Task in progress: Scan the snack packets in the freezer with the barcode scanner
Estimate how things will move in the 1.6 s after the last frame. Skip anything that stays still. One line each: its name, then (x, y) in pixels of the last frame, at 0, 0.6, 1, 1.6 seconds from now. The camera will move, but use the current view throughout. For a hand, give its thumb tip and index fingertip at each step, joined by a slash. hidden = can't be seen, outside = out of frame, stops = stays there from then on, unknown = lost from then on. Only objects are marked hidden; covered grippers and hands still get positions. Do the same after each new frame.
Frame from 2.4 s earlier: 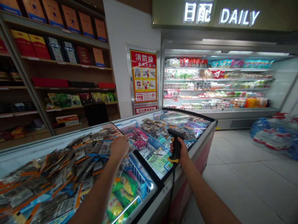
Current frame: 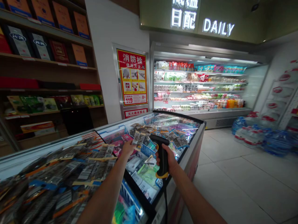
clear snack packet with pale edge: hidden (139, 141) (137, 140) (95, 144)

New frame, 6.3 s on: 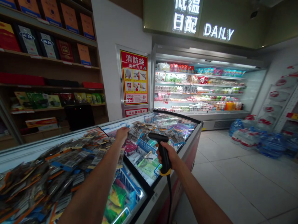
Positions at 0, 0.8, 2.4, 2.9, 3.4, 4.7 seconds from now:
black and yellow barcode scanner: (163, 153) (165, 150) (168, 149) stops
right hand: (161, 142)/(157, 146) (164, 140)/(161, 144) (167, 139)/(164, 143) stops

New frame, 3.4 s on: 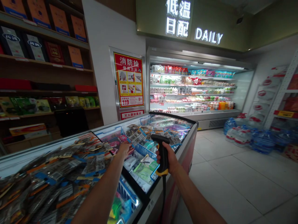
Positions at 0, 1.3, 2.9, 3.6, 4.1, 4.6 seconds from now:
black and yellow barcode scanner: (163, 154) (164, 154) (169, 139) (179, 150) (183, 145) (180, 145)
left hand: (132, 144)/(132, 142) (116, 139)/(120, 138) (146, 127)/(142, 126) (158, 129)/(154, 126) (170, 134)/(165, 131) (166, 133)/(166, 131)
right hand: (163, 142)/(158, 147) (163, 143)/(160, 147) (170, 135)/(164, 138) (181, 141)/(175, 142) (187, 139)/(181, 139) (184, 140)/(178, 140)

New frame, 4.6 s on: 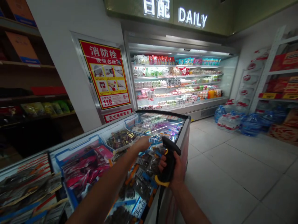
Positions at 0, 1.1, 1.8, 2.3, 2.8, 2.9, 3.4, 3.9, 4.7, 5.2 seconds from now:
black and yellow barcode scanner: (169, 161) (148, 178) outside (110, 222) (134, 201) (138, 199) (148, 200) (130, 222) outside (135, 213)
orange-edged snack packet: hidden hidden (86, 166) (80, 173) (57, 212) (57, 215) (54, 215) hidden hidden hidden
blue-edged snack packet: hidden hidden hidden hidden (113, 208) (113, 208) (126, 193) (105, 186) (73, 175) (56, 181)
right hand: (173, 151)/(166, 152) (152, 165)/(144, 168) (103, 194)/(95, 211) (110, 191)/(102, 205) (134, 179)/(129, 188) (139, 177)/(134, 187) (149, 179)/(144, 187) (129, 191)/(122, 203) (116, 201)/(108, 219) (133, 185)/(128, 198)

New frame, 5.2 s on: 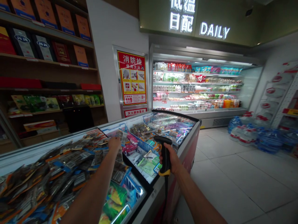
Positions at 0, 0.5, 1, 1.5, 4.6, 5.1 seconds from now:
black and yellow barcode scanner: (165, 155) (172, 152) (179, 153) (168, 158) (168, 160) (174, 156)
blue-edged snack packet: (121, 137) (114, 140) (116, 142) (116, 142) hidden hidden
orange-edged snack packet: hidden hidden (157, 144) (145, 141) hidden (117, 144)
left hand: (120, 138)/(119, 139) (114, 141)/(114, 139) (159, 148)/(154, 144) (138, 136)/(136, 135) unknown
right hand: (164, 143)/(161, 149) (172, 142)/(169, 147) (179, 143)/(176, 147) (167, 146)/(164, 151) (165, 147)/(162, 152) (172, 145)/(169, 150)

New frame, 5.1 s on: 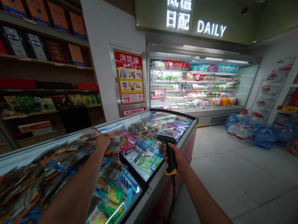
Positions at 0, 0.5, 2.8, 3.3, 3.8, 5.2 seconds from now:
black and yellow barcode scanner: (170, 154) (179, 152) (159, 162) (159, 161) (159, 158) (173, 155)
orange-edged snack packet: hidden hidden (131, 135) hidden hidden (116, 146)
left hand: (108, 135)/(110, 136) (139, 135)/(138, 133) (128, 135)/(127, 131) unknown
right hand: (168, 143)/(165, 148) (177, 142)/(173, 146) (154, 148)/(151, 154) (155, 147)/(152, 153) (155, 143)/(152, 150) (171, 143)/(167, 148)

